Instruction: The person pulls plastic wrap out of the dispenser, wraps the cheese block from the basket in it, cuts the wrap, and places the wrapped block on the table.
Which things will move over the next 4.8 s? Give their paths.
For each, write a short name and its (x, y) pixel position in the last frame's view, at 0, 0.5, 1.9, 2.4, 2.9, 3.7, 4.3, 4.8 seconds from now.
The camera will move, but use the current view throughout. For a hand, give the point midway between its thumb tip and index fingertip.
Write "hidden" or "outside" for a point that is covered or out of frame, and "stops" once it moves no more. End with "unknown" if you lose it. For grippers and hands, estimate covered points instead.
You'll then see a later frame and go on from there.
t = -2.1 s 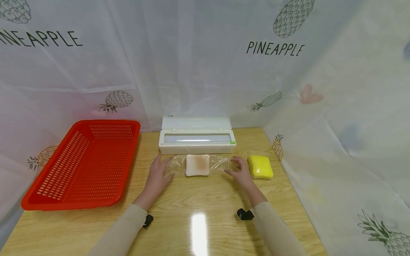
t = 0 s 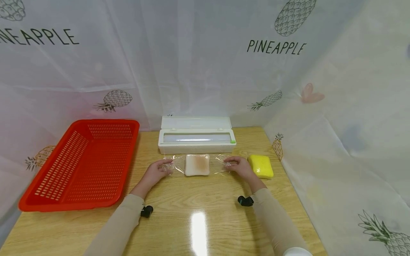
clear plastic wrap sheet: (197, 165) (198, 165) (209, 157) stops
left hand: (171, 168) (170, 170) (204, 150) (228, 145) (236, 144) (232, 144) (216, 145) (197, 145)
right hand: (226, 166) (227, 167) (233, 144) stops

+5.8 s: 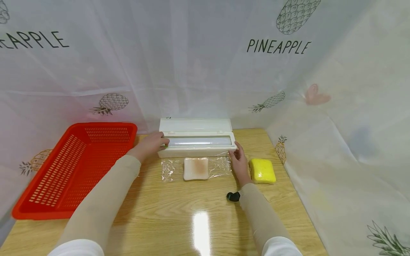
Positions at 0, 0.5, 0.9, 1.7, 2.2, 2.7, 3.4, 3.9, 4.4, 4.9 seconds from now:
toast-like pale block with browned patch: (196, 169) (196, 169) (196, 169) (196, 169) (197, 167) (198, 169) (188, 186) (187, 189) (188, 189) (190, 187)
clear plastic wrap sheet: (196, 169) (196, 169) (196, 169) (196, 169) (196, 168) (197, 170) (187, 188) (188, 193) (189, 192) (191, 189)
right hand: (234, 147) (234, 147) (234, 147) (219, 157) (204, 177) (202, 179) (189, 201) (202, 182) (200, 182) (198, 185)

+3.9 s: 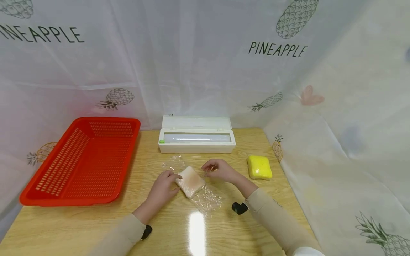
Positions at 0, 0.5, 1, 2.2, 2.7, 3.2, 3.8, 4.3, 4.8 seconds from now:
clear plastic wrap sheet: (192, 183) (191, 183) (193, 181) (196, 181) (196, 181) (196, 181) (195, 180) (195, 176) (194, 173)
left hand: (179, 187) (183, 189) (185, 183) (182, 190) (192, 206) (195, 217) (196, 210) (191, 187) (185, 172)
right hand: (203, 175) (201, 176) (199, 179) (211, 188) (211, 200) (214, 212) (214, 208) (210, 182) (203, 167)

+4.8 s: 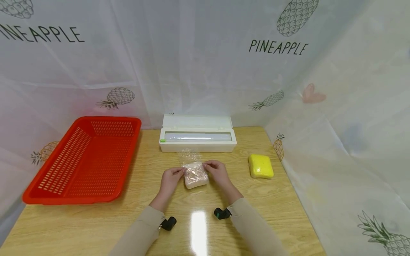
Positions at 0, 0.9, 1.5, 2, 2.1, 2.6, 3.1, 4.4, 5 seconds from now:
toast-like pale block with browned patch: (195, 176) (195, 176) (196, 177) (195, 177) (194, 176) (196, 180) (196, 190) (203, 169) (205, 170)
clear plastic wrap sheet: (195, 172) (195, 174) (195, 175) (195, 174) (195, 174) (197, 179) (196, 189) (202, 179) (203, 181)
left hand: (185, 171) (187, 175) (190, 175) (192, 176) (191, 175) (190, 176) (195, 183) (189, 199) (192, 200)
right hand: (203, 166) (203, 171) (199, 172) (201, 173) (202, 175) (204, 174) (197, 183) (211, 172) (214, 187)

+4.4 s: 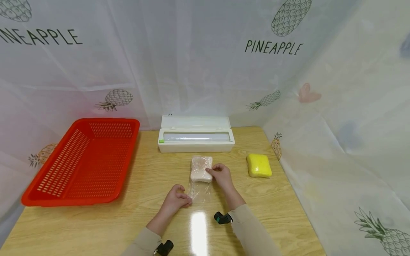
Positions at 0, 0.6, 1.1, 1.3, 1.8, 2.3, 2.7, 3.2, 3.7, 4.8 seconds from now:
clear plastic wrap sheet: (201, 178) (202, 180) (202, 181) (202, 182) (203, 178) (203, 172) stops
left hand: (188, 199) (191, 200) (192, 201) (192, 203) (193, 197) (195, 179) (196, 167) (196, 169) (197, 169) (199, 177)
right hand: (210, 172) (212, 186) (211, 201) (212, 203) (213, 197) (212, 180) (212, 169) (213, 169) (212, 169) (210, 180)

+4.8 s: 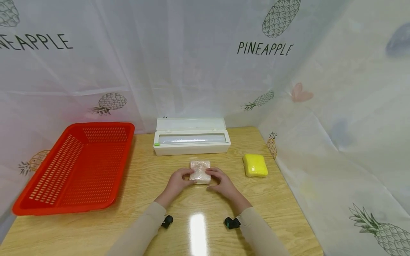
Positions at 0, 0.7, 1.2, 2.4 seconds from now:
toast-like pale block with browned patch: (201, 172) (199, 169) (195, 174) (189, 173)
clear plastic wrap sheet: (201, 172) (199, 168) (195, 174) (189, 173)
left hand: (196, 179) (192, 170) (188, 164) (185, 169)
right hand: (206, 182) (207, 167) (203, 167) (195, 170)

